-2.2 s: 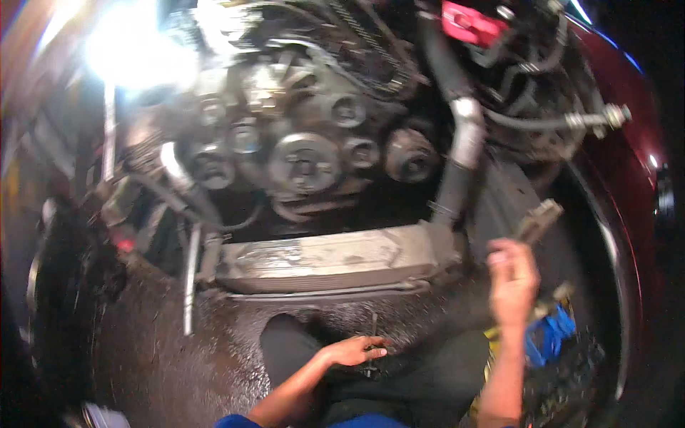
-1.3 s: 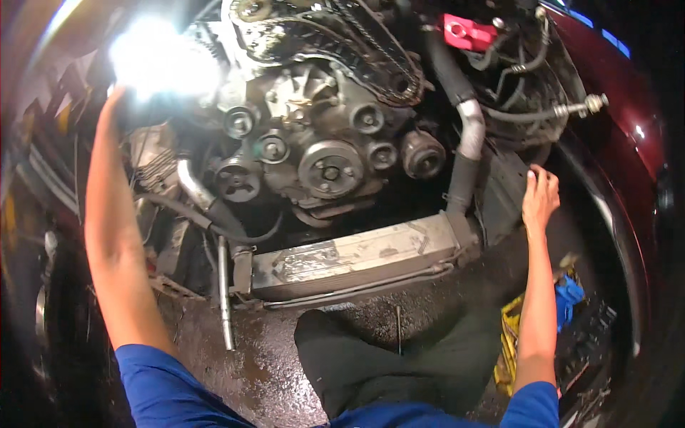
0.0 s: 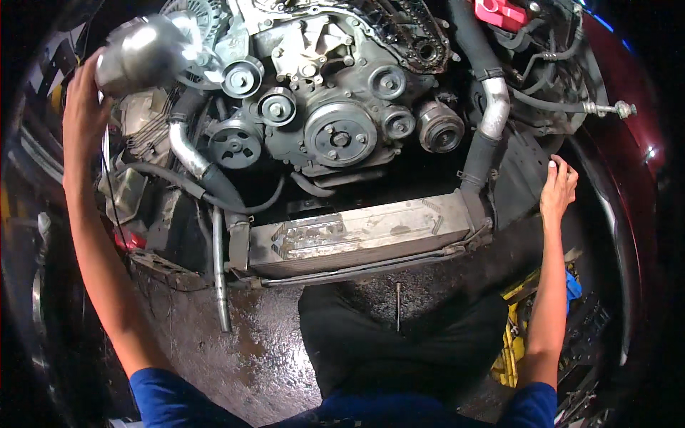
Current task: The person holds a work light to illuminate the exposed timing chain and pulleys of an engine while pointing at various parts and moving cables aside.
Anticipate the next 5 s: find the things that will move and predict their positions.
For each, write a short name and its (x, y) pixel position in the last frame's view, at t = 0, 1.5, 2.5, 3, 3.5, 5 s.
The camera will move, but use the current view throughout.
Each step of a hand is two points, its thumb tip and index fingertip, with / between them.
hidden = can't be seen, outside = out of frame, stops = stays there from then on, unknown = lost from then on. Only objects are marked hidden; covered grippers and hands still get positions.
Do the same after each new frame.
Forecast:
metal work light with yellow handle: (133, 59) (378, 144) (413, 134) (411, 134) (411, 121) (70, 298)
left hand: (103, 89)/(101, 50) (264, 203)/(255, 154) (384, 209)/(361, 188) (390, 203)/(369, 187) (372, 188)/(355, 164) (82, 371)/(51, 345)
right hand: (553, 163)/(555, 155) (544, 164)/(546, 158) (438, 151)/(437, 134) (431, 174)/(428, 164) (434, 180)/(429, 170) (450, 175)/(445, 167)

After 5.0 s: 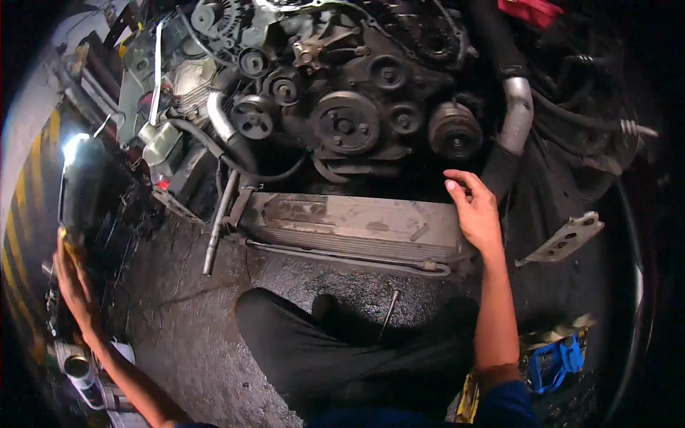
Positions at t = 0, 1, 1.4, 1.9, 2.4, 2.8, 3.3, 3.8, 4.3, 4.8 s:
metal work light with yellow handle: (84, 201) (356, 139) (354, 143) (349, 137) (351, 141) (350, 139) (318, 116) (318, 114) (286, 108) (260, 102)
left hand: (77, 259)/(61, 234) (304, 208)/(310, 179) (304, 208)/(311, 182) (303, 204)/(313, 176) (304, 207)/(311, 179) (302, 207)/(309, 178) (284, 200)/(293, 170) (283, 196)/(298, 167) (279, 195)/(289, 167) (251, 188)/(261, 153)
right hand: (449, 183)/(447, 173) (449, 103)/(462, 71) (445, 94)/(458, 57) (447, 99)/(452, 59) (444, 97)/(450, 60) (443, 97)/(452, 59) (445, 93)/(459, 54) (448, 95)/(459, 54) (458, 90)/(466, 57) (536, 151)/(540, 141)

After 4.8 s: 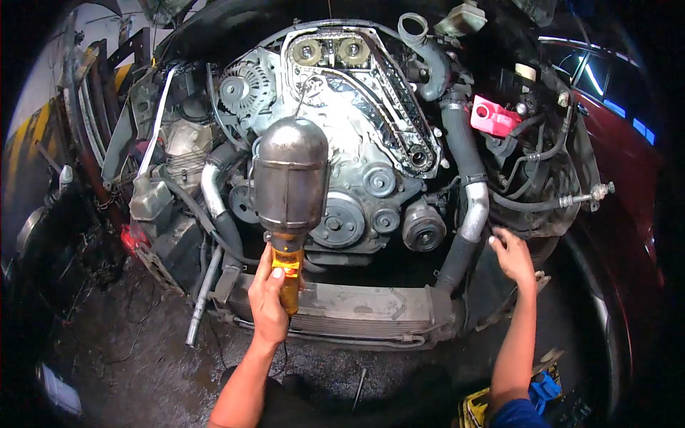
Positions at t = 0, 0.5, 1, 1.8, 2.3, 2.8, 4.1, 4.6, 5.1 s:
metal work light with yellow handle: (289, 195) (258, 187) (253, 137) (252, 117) (281, 128) (292, 113) (252, 131) (247, 127) (246, 124)
left hand: (277, 269)/(279, 239) (257, 267)/(247, 239) (233, 204)/(242, 187) (201, 130)/(214, 154) (227, 142)/(240, 163) (244, 122)/(253, 144) (203, 147)/(217, 165) (193, 137)/(210, 161) (185, 132)/(203, 159)
right hand: (492, 237)/(495, 229) (496, 238)/(497, 237) (500, 246)/(502, 249) (503, 268)/(509, 264) stops

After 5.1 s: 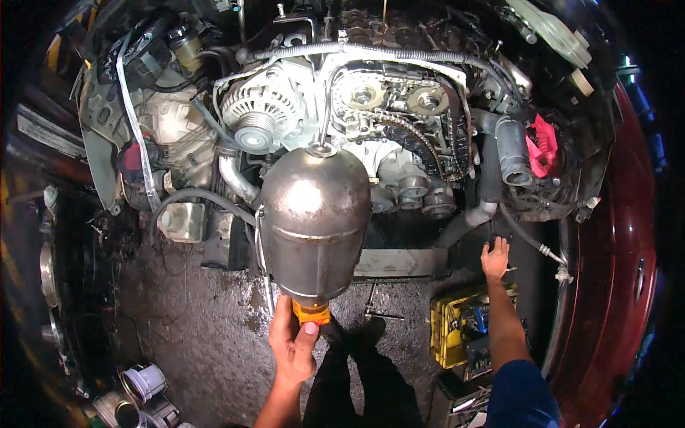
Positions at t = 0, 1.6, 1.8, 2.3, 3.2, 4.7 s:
metal work light with yellow handle: (316, 233) (300, 200) (296, 201) (294, 187) (281, 181) (326, 220)
left hand: (310, 322)/(296, 283) (271, 270)/(271, 239) (267, 270)/(267, 239) (261, 248)/(266, 224) (260, 260)/(269, 236) (322, 312)/(308, 275)
right hand: (488, 243)/(496, 239) (356, 181)/(376, 142) (345, 157)/(374, 118) (337, 154)/(368, 114) (343, 143)/(365, 99) (367, 374)/(376, 359)

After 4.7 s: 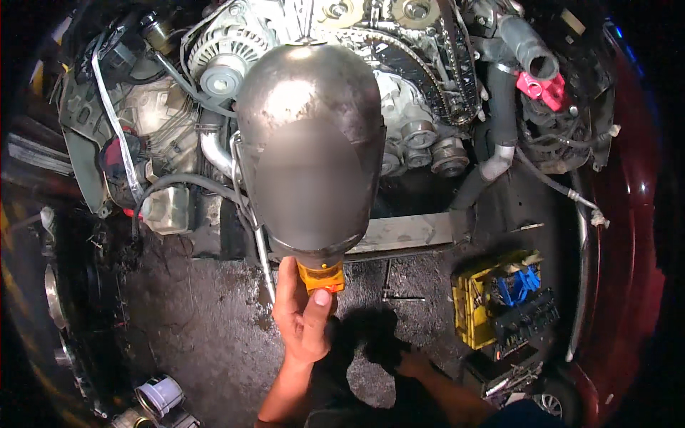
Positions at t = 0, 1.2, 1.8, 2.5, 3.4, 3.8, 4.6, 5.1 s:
metal work light with yellow handle: (311, 166) (400, 163) (377, 169) (368, 204) (314, 231) (324, 238) (359, 266) (413, 269)
left hand: (319, 289)/(299, 244) (399, 266)/(370, 221) (397, 286)/(366, 239) (389, 337)/(361, 290) (353, 341)/(326, 299) (359, 347)/(337, 305) (367, 352)/(349, 318) (404, 346)/(391, 318)
right hand: (390, 365)/(399, 347) (385, 364)/(395, 358) (383, 375)/(394, 366) (378, 390)/(387, 381) (381, 387)/(387, 378) (379, 388)/(387, 380) (374, 390)/(381, 381) (368, 392)/(375, 382)

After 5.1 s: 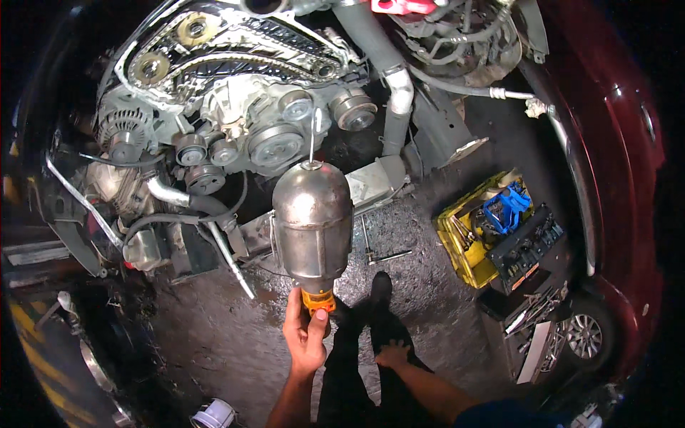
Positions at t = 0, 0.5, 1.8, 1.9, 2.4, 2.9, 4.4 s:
metal work light with yellow handle: (312, 231) (308, 212) (308, 172) (307, 171) (304, 167) stops
left hand: (321, 308)/(309, 282) (335, 278)/(307, 254) (338, 218)/(311, 203) (337, 217)/(311, 201) (335, 211)/(309, 197) (334, 214)/(307, 199) (324, 214)/(298, 201)
right hand: (375, 357)/(382, 346) (428, 215)/(431, 201) (451, 125)/(453, 124) (451, 125)/(453, 124) (451, 124)/(454, 124) (432, 137)/(436, 131) (351, 85)/(337, 62)

